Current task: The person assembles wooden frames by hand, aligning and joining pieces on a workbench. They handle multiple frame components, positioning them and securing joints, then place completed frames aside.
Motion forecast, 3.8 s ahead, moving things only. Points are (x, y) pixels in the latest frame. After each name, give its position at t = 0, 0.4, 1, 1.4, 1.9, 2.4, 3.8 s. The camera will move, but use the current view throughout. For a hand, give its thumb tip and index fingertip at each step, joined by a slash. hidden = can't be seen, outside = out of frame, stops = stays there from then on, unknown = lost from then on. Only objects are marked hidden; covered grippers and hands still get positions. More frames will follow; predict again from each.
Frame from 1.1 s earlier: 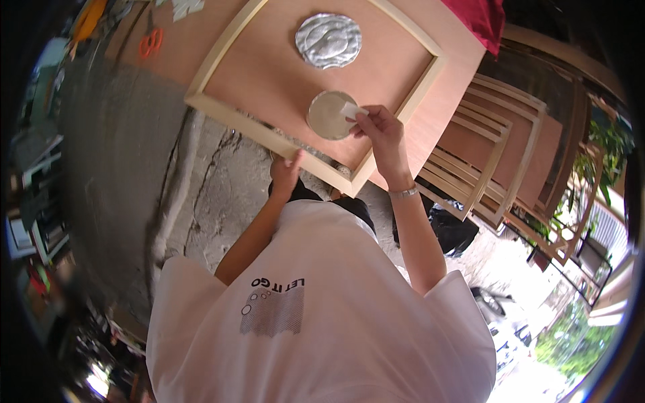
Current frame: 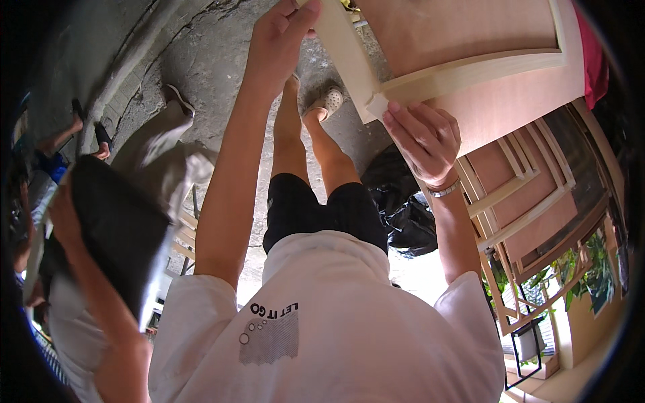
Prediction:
small white putty spreader: (377, 105) (382, 98) (383, 98) (382, 100) (387, 91) (388, 88) (373, 123)
left hand: (311, 8)/outside (318, 4)/(329, 4) outside stops
right hand: (397, 131)/(388, 116) (404, 124)/(406, 104) (380, 125)/(378, 104) (381, 132)/(379, 110) (388, 120)/(384, 97) (388, 119)/(384, 94) (380, 144)/(376, 124)

